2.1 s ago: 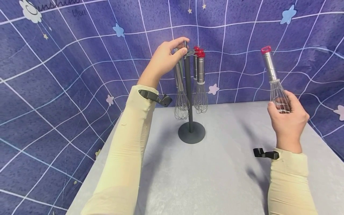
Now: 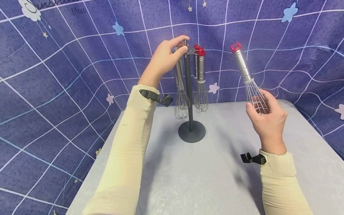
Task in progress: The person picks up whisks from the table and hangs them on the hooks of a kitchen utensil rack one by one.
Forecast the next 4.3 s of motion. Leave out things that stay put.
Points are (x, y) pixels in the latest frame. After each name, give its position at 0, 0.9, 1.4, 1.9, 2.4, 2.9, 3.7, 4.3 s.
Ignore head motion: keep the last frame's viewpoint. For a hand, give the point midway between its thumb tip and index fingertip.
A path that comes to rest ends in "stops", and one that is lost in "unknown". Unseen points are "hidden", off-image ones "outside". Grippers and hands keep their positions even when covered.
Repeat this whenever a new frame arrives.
steel whisk with red loop cap: (249, 81) (237, 83) (230, 85) (221, 85) (216, 86) (212, 86) (205, 87) (202, 86)
right hand: (249, 97) (240, 100) (234, 102) (226, 102) (220, 102) (215, 103) (205, 103) (203, 104)

